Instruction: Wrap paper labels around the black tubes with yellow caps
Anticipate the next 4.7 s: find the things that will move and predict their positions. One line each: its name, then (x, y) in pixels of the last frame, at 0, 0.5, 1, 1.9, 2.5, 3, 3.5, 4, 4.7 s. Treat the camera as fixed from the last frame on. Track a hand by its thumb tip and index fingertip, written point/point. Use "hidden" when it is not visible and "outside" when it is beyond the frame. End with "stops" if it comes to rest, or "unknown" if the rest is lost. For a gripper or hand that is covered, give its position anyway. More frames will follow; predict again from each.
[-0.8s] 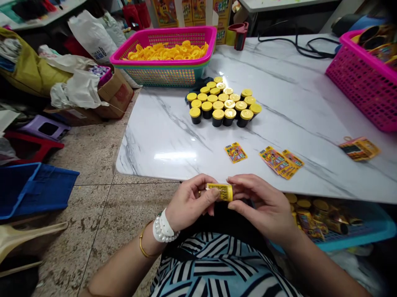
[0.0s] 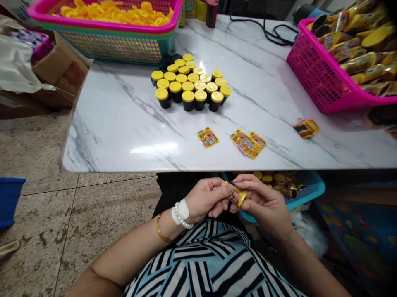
black tube with yellow cap and label: (236, 195) (257, 182) hidden hidden hidden hidden hidden hidden hidden
black tube with yellow cap: (163, 98) (163, 98) (163, 98) (163, 98) (163, 98) (162, 104) (170, 141) (167, 150) (185, 150)
yellow printed label sleeve: (208, 138) (208, 138) (199, 136) (167, 147) (159, 155) (141, 160) (133, 162) (127, 158) (159, 152)
left hand: (237, 186)/(231, 195) (249, 194)/(245, 193) (184, 146)/(181, 145) (152, 156)/(162, 158) (147, 157)/(151, 159) (131, 158)/(141, 160) (123, 160)/(130, 163) (120, 152)/(127, 156) (151, 148)/(155, 153)
right hand: (239, 201)/(238, 191) (262, 185)/(261, 173) (201, 138)/(199, 141) (165, 144)/(172, 157) (161, 157)/(164, 160) (158, 102)/(150, 94) (164, 148)/(170, 139) (153, 159)/(145, 138) (171, 162)/(181, 149)

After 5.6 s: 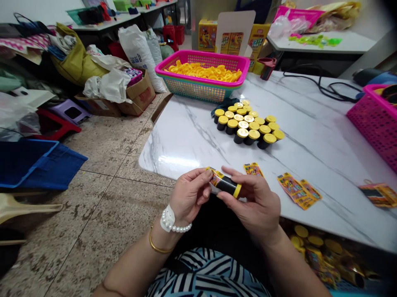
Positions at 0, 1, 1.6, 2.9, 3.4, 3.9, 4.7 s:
black tube with yellow cap: (228, 186) (233, 194) (237, 195) (247, 194) (243, 193) (247, 190) (244, 194)
yellow printed label sleeve: (214, 177) (222, 185) (231, 193) (239, 193) (236, 192) (239, 189) (237, 193)
left hand: (214, 172)/(213, 177) (230, 190)/(225, 183) (238, 191)/(236, 186) (253, 201)/(247, 189) (239, 198)/(236, 188) (251, 197)/(250, 187) (246, 191)/(239, 190)
right hand: (222, 196)/(231, 181) (239, 206)/(246, 181) (245, 204)/(246, 196) (251, 204)/(253, 193) (250, 204)/(249, 197) (248, 201)/(250, 193) (251, 203)/(250, 195)

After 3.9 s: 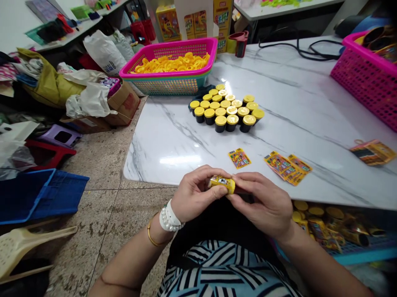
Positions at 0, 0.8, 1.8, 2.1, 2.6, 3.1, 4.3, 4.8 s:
black tube with yellow cap: (223, 184) (222, 188) (269, 219) (265, 226) (268, 230) (329, 223) hidden hidden
yellow printed label sleeve: (220, 183) (220, 187) (268, 218) (264, 225) (266, 229) (326, 221) hidden hidden
yellow printed label sleeve: (239, 158) (239, 158) (239, 158) (239, 158) (239, 158) (239, 158) (211, 140) (220, 140)
left hand: (231, 189)/(232, 179) (226, 185)/(223, 182) (269, 203)/(263, 214) (264, 210)/(265, 225) (252, 207)/(252, 214) (261, 229)/(248, 236) (201, 135)/(198, 142) (198, 127)/(202, 141)
right hand: (232, 192)/(229, 186) (236, 193)/(231, 187) (268, 229)/(273, 216) (271, 235)/(280, 236) (270, 239)/(279, 229) (320, 235)/(341, 225) (207, 138)/(212, 131) (219, 131)/(222, 143)

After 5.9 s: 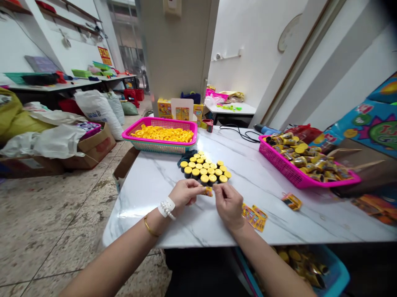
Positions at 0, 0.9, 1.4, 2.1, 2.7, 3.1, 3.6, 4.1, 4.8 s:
black tube with yellow cap: (223, 180) (232, 198) (219, 205) (219, 204) (221, 200) (219, 200) (217, 201) (220, 199) (216, 203)
left hand: (209, 187)/(202, 191) (209, 191)/(207, 196) (207, 189)/(208, 193) (208, 189)/(206, 198) (205, 191)/(205, 192) (206, 190)/(204, 194) stops
right hand: (218, 186)/(216, 192) (231, 202)/(232, 192) (219, 208)/(220, 199) (220, 200)/(219, 199) (223, 197)/(223, 196) (217, 204)/(222, 198) (216, 209)/(220, 197) (218, 203)/(222, 196) (215, 209)/(219, 199)

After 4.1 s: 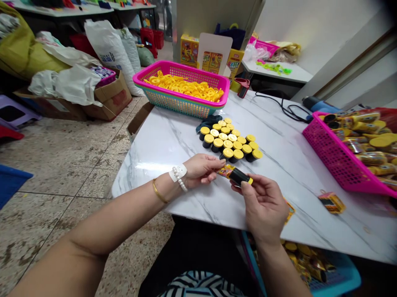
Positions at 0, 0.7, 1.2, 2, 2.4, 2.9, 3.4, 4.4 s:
black tube with yellow cap: (241, 178) (235, 180) (231, 183) (234, 182) (233, 179) (227, 179) (228, 179) (234, 180)
yellow printed label sleeve: (226, 171) (224, 172) (224, 174) (227, 175) (228, 176) (225, 179) (226, 177) (233, 180)
left hand: (226, 163)/(222, 170) (226, 163)/(221, 170) (228, 162)/(222, 169) (241, 183)/(236, 179) (240, 180)/(237, 177) (239, 173)/(234, 180) (238, 190)/(236, 179) (239, 175)/(230, 176)
right hand: (243, 184)/(249, 176) (235, 189)/(244, 179) (229, 191)/(237, 182) (234, 192)/(244, 177) (237, 190)/(243, 177) (236, 187)/(234, 178) (234, 191)/(236, 182) (239, 189)/(241, 178)

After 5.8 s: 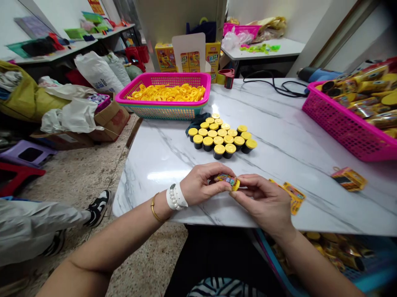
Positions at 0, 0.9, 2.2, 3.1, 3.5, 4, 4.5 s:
black tube with yellow cap: (228, 181) (229, 193) (315, 248) hidden hidden hidden hidden
yellow printed label sleeve: (226, 181) (228, 193) (313, 246) hidden hidden hidden hidden
yellow printed label sleeve: hidden hidden (278, 191) (222, 175) (234, 176) (230, 174) (229, 173)
left hand: (235, 186)/(235, 180) (234, 182)/(232, 186) (240, 194)/(240, 185) (227, 172)/(221, 179) (218, 157)/(214, 171) (227, 170)/(224, 175) (229, 171)/(224, 176)
right hand: (232, 191)/(235, 182) (234, 198)/(235, 194) (322, 260)/(308, 248) (227, 177)/(226, 164) (237, 166)/(238, 181) (239, 166)/(242, 182) (237, 168)/(237, 183)

